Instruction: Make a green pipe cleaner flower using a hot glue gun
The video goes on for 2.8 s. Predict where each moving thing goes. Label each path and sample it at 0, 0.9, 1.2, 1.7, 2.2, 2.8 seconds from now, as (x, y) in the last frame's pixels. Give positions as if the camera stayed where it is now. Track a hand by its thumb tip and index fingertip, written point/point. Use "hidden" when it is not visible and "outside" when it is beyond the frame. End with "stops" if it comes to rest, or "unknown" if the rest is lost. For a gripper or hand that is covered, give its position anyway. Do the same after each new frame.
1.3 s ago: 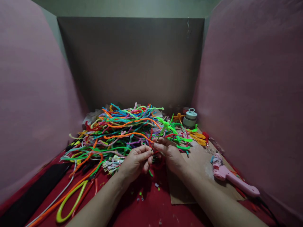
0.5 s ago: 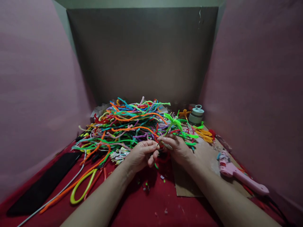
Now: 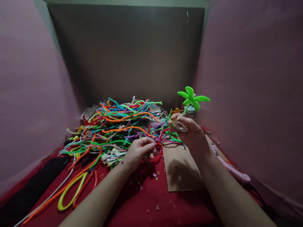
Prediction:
light green pipe cleaner flower: (191, 101) (213, 96) (189, 103) (164, 120) (160, 122) (160, 123)
dark green pipe cleaner leaf: hidden (176, 131) (160, 123) (144, 128) (147, 127) (148, 127)
small roll of floral tape: (180, 126) (197, 120) (178, 128) hidden hidden hidden
left hand: (157, 143)/(156, 145) (170, 136)/(170, 138) (160, 134)/(159, 137) (150, 140)/(153, 138) (150, 141)/(150, 141) (151, 143)/(149, 142)
right hand: (181, 118)/(178, 119) (200, 112)/(195, 112) (177, 122)/(174, 123) (153, 137)/(154, 140) (153, 140)/(151, 143) (153, 141)/(153, 142)

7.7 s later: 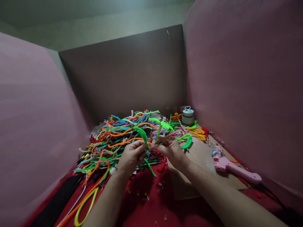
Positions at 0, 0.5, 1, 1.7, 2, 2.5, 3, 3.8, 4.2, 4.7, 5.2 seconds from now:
light green pipe cleaner flower: (161, 125) (158, 130) (159, 130) (158, 130) (156, 128) (155, 127) (157, 128) (160, 128) (158, 128) (156, 128) (155, 127)
dark green pipe cleaner leaf: (142, 134) (148, 136) stops
left hand: (148, 143)/(147, 148) (149, 150)/(147, 152) (152, 150)/(153, 150) (154, 155)/(156, 152) (150, 153)/(154, 149) (150, 152)/(153, 152) (150, 152)/(152, 150) (151, 152)/(153, 151) (152, 151)/(155, 151) (149, 152)/(153, 151) (149, 151)/(152, 154)

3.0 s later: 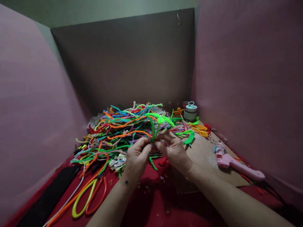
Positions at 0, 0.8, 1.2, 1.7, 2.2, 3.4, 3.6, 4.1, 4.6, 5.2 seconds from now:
dark green pipe cleaner leaf: (152, 126) (155, 127) (155, 128) (153, 129) (154, 128) (160, 134) (161, 130) (162, 130) (161, 133) (162, 132)
left hand: (154, 145)/(156, 144) (155, 145)/(157, 145) (156, 145)/(158, 145) (153, 146)/(156, 145) (153, 144)/(155, 148) (157, 150)/(156, 157) (157, 145)/(158, 147) (155, 148)/(158, 147) (156, 148)/(155, 153) (158, 149)/(160, 152)
right hand: (156, 142)/(153, 142) (157, 141)/(158, 141) (158, 142)/(159, 144) (155, 144)/(155, 144) (155, 142)/(156, 142) (156, 149)/(151, 145) (155, 145)/(154, 147) (157, 141)/(157, 143) (156, 145)/(153, 142) (157, 145)/(158, 144)

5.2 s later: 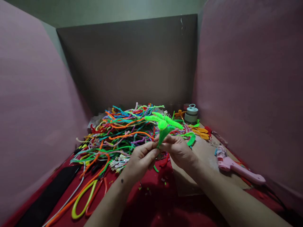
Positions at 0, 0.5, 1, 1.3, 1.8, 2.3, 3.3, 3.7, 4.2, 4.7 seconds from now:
dark green pipe cleaner leaf: (164, 134) (164, 133) (159, 137) (158, 141) (155, 132) (158, 135) (159, 139) (163, 129) (164, 142) (163, 133)
left hand: (160, 150)/(162, 154) (159, 147)/(161, 152) (160, 152)/(159, 157) (158, 156)/(156, 163) (159, 147)/(160, 151) (160, 154)/(159, 160) (159, 157)/(161, 165) (160, 147)/(160, 152) (159, 160)/(158, 170) (159, 147)/(159, 155)
right hand: (160, 147)/(161, 146) (158, 145)/(160, 148) (159, 152)/(158, 149) (157, 155)/(156, 153) (157, 145)/(158, 145) (160, 154)/(159, 152) (161, 155)/(157, 153) (159, 143)/(159, 143) (160, 156)/(156, 155) (157, 143)/(158, 145)

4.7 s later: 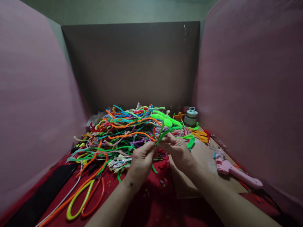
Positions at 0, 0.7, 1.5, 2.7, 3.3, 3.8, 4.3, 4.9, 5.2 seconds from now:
light green pipe cleaner flower: (165, 120) (168, 121) (157, 133) (157, 134) (171, 121) (174, 124) (172, 120) (171, 118) (167, 116)
dark green pipe cleaner leaf: (164, 134) (161, 132) (143, 141) (142, 137) (156, 130) (157, 128) (159, 131) (172, 136) (173, 137)
left hand: (160, 148)/(159, 156) (161, 149)/(161, 149) (150, 140)/(149, 146) (153, 142)/(148, 140) (158, 149)/(156, 140) (158, 147)/(161, 149) (158, 145)/(157, 149) (161, 148)/(162, 153) (160, 147)/(160, 153)
right hand: (159, 144)/(159, 146) (160, 146)/(159, 144) (154, 152)/(153, 152) (155, 150)/(154, 152) (161, 144)/(162, 141) (160, 143)/(161, 145) unknown

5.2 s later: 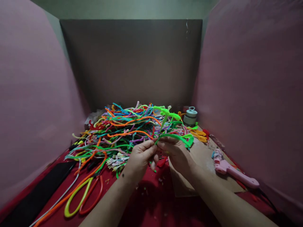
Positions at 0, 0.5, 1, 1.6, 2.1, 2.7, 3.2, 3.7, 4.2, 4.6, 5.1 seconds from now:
light green pipe cleaner flower: (168, 115) (172, 115) (170, 114) (173, 117) (175, 114) (168, 111) (168, 112) (167, 113) (172, 114) (179, 118) (168, 111)
dark green pipe cleaner leaf: (173, 136) (169, 140) (153, 125) (154, 123) (164, 130) (174, 133) (174, 135) (162, 133) (154, 126) (164, 133) (167, 131)
right hand: (159, 143)/(158, 149) (162, 141)/(161, 143) (159, 144)/(158, 146) (159, 143)/(161, 144) (161, 145)/(161, 146) (160, 145)/(157, 146) (160, 146)/(159, 146) (160, 143)/(161, 143) (161, 145)/(158, 144) (163, 149)/(166, 151) (160, 145)/(155, 144)

